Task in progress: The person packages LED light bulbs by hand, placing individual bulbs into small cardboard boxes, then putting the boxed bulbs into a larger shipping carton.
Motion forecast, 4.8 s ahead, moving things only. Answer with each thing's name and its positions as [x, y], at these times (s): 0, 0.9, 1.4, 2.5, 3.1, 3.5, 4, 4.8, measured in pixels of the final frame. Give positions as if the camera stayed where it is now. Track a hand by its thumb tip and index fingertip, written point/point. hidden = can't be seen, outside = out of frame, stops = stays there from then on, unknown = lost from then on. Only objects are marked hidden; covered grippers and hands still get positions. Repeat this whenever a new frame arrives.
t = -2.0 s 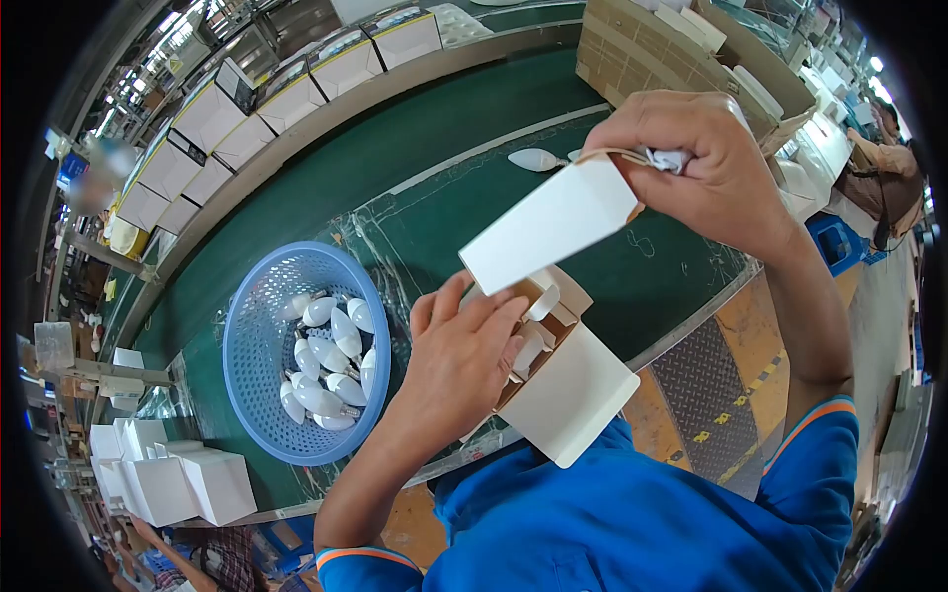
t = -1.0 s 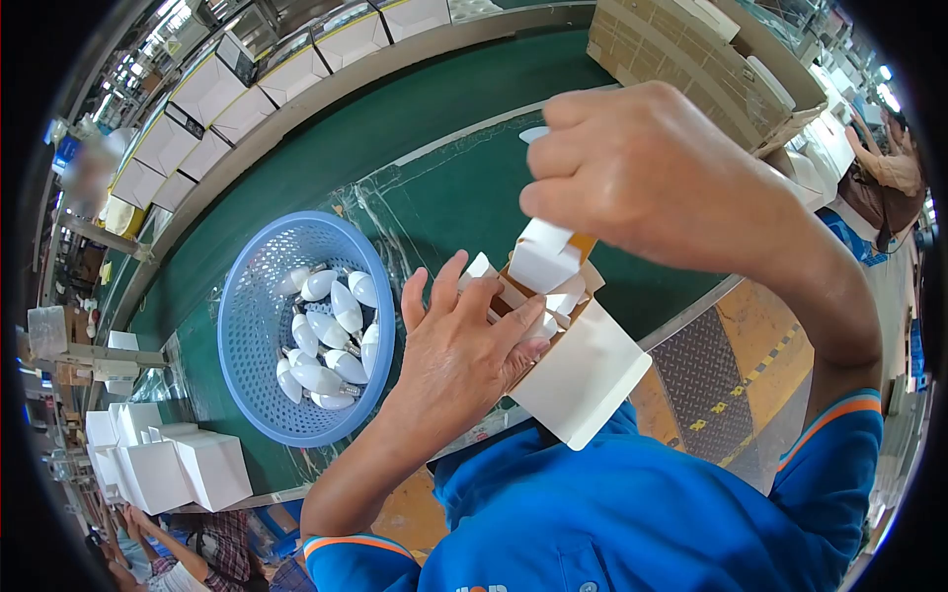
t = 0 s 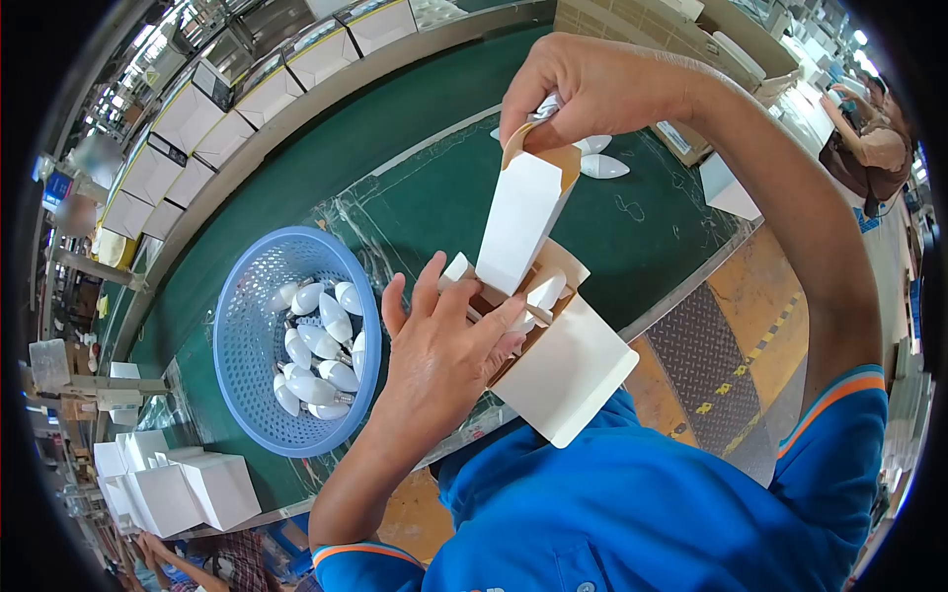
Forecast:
small white single-bulb box: [523, 215] [506, 241] [521, 235] [522, 285] [536, 277] hidden hidden hidden
white six-pack box with open inner boxes: [533, 334] [536, 332] [537, 336] [527, 339] [515, 332] [517, 317] [738, 162] outside
crumpled white cloth: [544, 111] [513, 162] [524, 167] [532, 246] [551, 227] [628, 232] [846, 141] hidden
left hand: [511, 341]/[515, 308] [510, 338]/[514, 305] [519, 337]/[510, 299] [500, 354]/[485, 318] [509, 411]/[419, 351] [477, 352]/[433, 305] [666, 218]/[604, 81] [694, 19]/outside
right hand: [524, 149]/[506, 156] [519, 176]/[498, 186] [522, 172]/[499, 179] [531, 246]/[516, 247] [554, 278]/[522, 233] [613, 256]/[594, 231] [848, 151]/[804, 99] unknown

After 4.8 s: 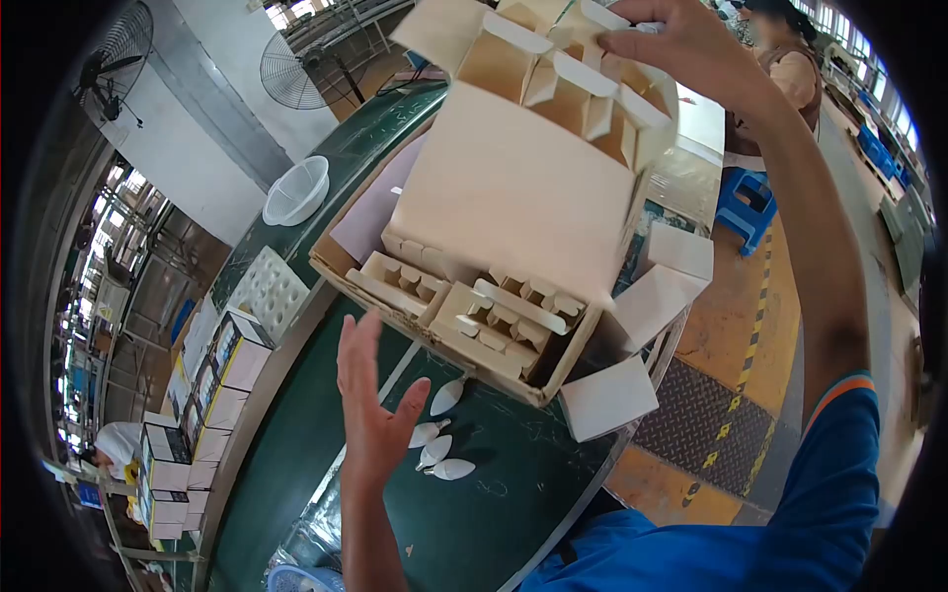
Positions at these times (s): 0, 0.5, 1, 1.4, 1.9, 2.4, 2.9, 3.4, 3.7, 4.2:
white six-pack box with open inner boxes: [541, 133] [542, 145] [513, 180] [532, 183] [544, 171] [491, 198] [501, 236] [482, 250] stops
white six-pack box with closed inner boxes: [609, 398] [609, 398] [609, 398] [609, 398] [609, 398] [609, 398] [609, 398] [609, 398] [609, 398] [589, 410]
crumpled white cloth: [647, 28] [565, 59] [509, 92] [543, 72] [521, 85] [499, 99] [463, 180] [536, 182] [600, 187] hidden
left hand: [420, 378]/[377, 317] [486, 268]/[478, 249] [539, 289]/[513, 264] [450, 277]/[455, 277] [446, 216]/[452, 217] [434, 236]/[454, 217] [427, 240]/[454, 226] [427, 267]/[445, 239] [466, 316]/[485, 296] [509, 507]/[521, 499]
right hand: [610, 69]/[597, 21] [545, 79]/[535, 73] [497, 118]/[482, 123] [538, 100]/[524, 103] [537, 72]/[522, 73] [506, 120]/[489, 134] [473, 198]/[465, 204] [474, 224]/[461, 221] [572, 209]/[552, 196] [627, 423]/[606, 362]

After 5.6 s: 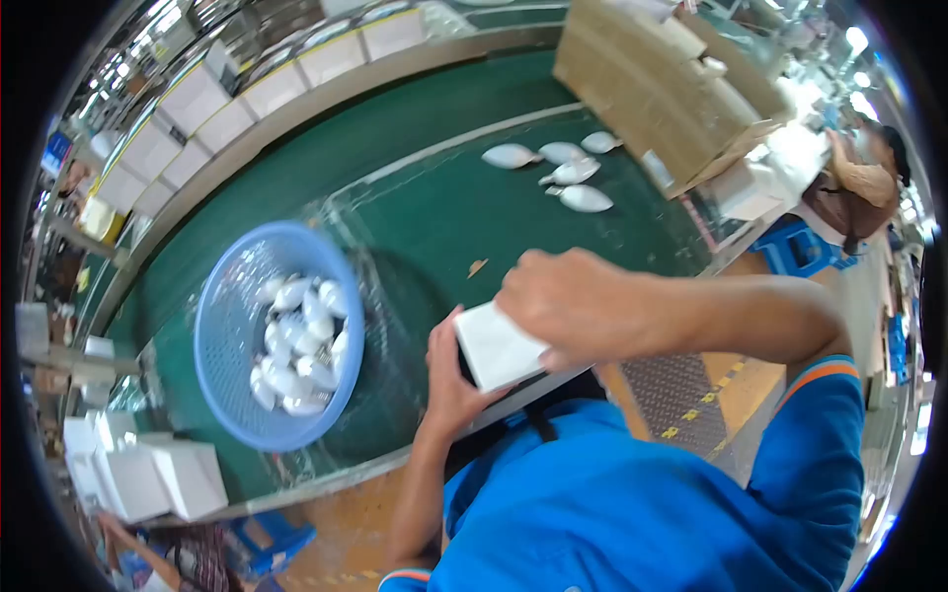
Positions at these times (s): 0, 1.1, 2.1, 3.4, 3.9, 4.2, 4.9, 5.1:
white six-pack box with closed inner boxes: [511, 340] [507, 329] [503, 338] [532, 327] [532, 327] [527, 328] [503, 360] [511, 356]
crumpled white cloth: hidden hidden hidden [575, 428] [683, 277] [643, 286] [580, 347] [580, 335]
left hand: [514, 383]/[458, 312] [516, 374]/[459, 310] [513, 378]/[460, 310] [559, 434]/[570, 409] [488, 413]/[417, 357] [517, 377]/[460, 306] [508, 404]/[442, 345] [514, 412]/[453, 343]
right hand: [552, 344]/[526, 311] [542, 347]/[482, 307] [550, 357]/[477, 306] [567, 437]/[549, 418] [665, 280]/[678, 246] [642, 282]/[645, 253] [559, 334]/[546, 320] [524, 342]/[523, 332]

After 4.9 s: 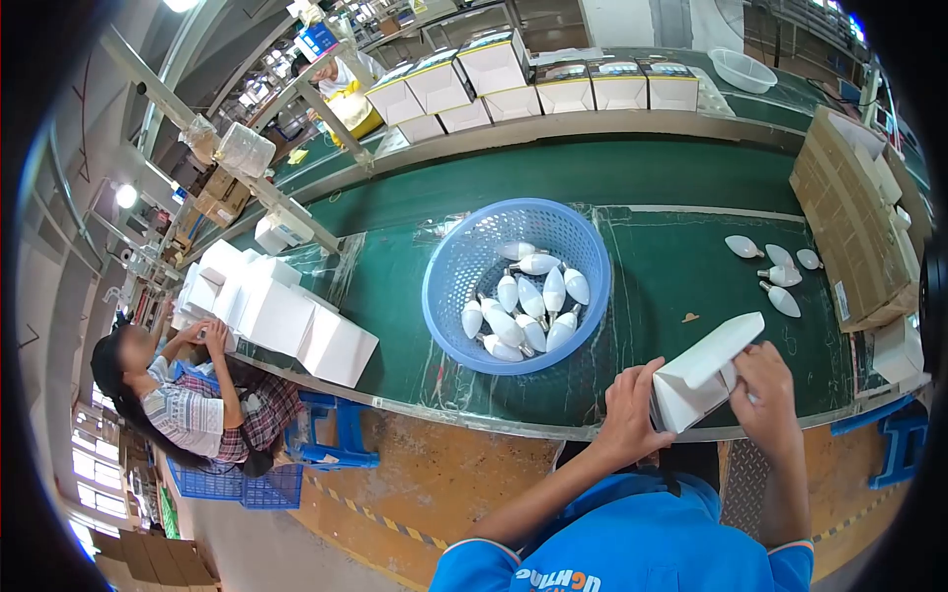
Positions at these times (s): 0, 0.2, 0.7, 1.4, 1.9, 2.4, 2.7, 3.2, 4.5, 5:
white six-pack box with closed inner boxes: [702, 377] [709, 377] [724, 368] [719, 363] [725, 355] [762, 364] [756, 362] [747, 357] [720, 346] [712, 347]
crumpled white cloth: [751, 394] [754, 386] [760, 369] [767, 349] [771, 366] [735, 456] [757, 421] [783, 369] hidden [756, 382]
left hand: [667, 429]/[654, 354] [668, 438]/[661, 358] [710, 442]/[720, 433] [647, 398]/[676, 382] [635, 380]/[638, 380] [703, 442]/[715, 425] [789, 396]/[807, 367] [716, 412]/[718, 393] [680, 389]/[687, 311] [661, 410]/[660, 305]
right hand: [742, 378]/[740, 363] [719, 373]/[721, 366] [722, 378]/[735, 354] [761, 355]/[752, 332] [755, 353]/[767, 320] [712, 452]/[732, 431] [712, 442]/[717, 428] [769, 357]/[766, 355] [719, 406]/[730, 372] [729, 396]/[755, 336]

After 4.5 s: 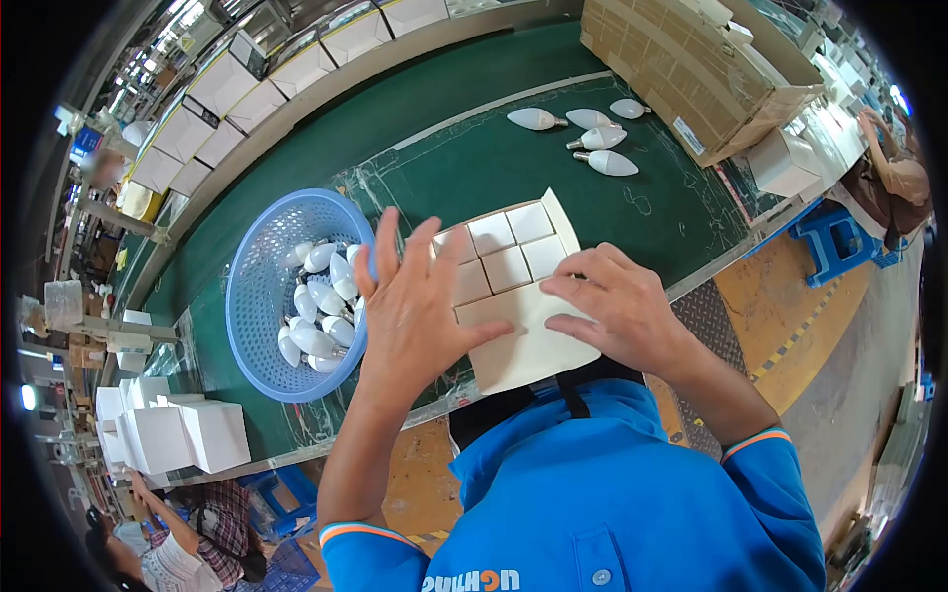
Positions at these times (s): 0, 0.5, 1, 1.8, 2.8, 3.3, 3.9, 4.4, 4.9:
white six-pack box with closed inner boxes: [504, 269] [506, 270] [510, 281] [521, 298] [522, 301] [537, 345] [541, 347] [525, 302] [527, 299]
left hand: [500, 328]/[460, 240] [497, 356]/[432, 245] [494, 334]/[445, 253] [524, 345]/[445, 273] [531, 341]/[453, 274] [510, 369]/[492, 356] [519, 376]/[505, 366] [523, 343]/[465, 277] [533, 345]/[465, 280]
right hand: [561, 325]/[549, 286] [572, 305]/[571, 225] [558, 314]/[576, 235] [578, 270]/[554, 244] [570, 262]/[568, 255] [606, 331]/[586, 305] [615, 335]/[596, 311] [563, 262]/[557, 254] [556, 241]/[549, 232]

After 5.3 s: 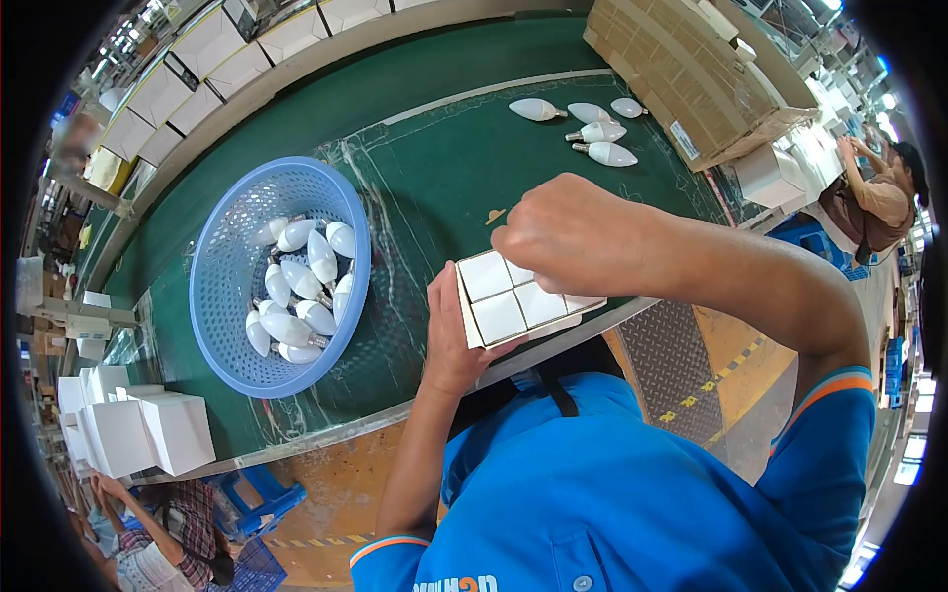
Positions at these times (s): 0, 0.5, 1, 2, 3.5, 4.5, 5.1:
right hand: [544, 260]/[537, 250] [532, 264]/[530, 257] [504, 274]/[498, 266] [599, 290]/[585, 276] [597, 294]/[592, 280] [563, 305]/[563, 293] [562, 306]/[561, 290]

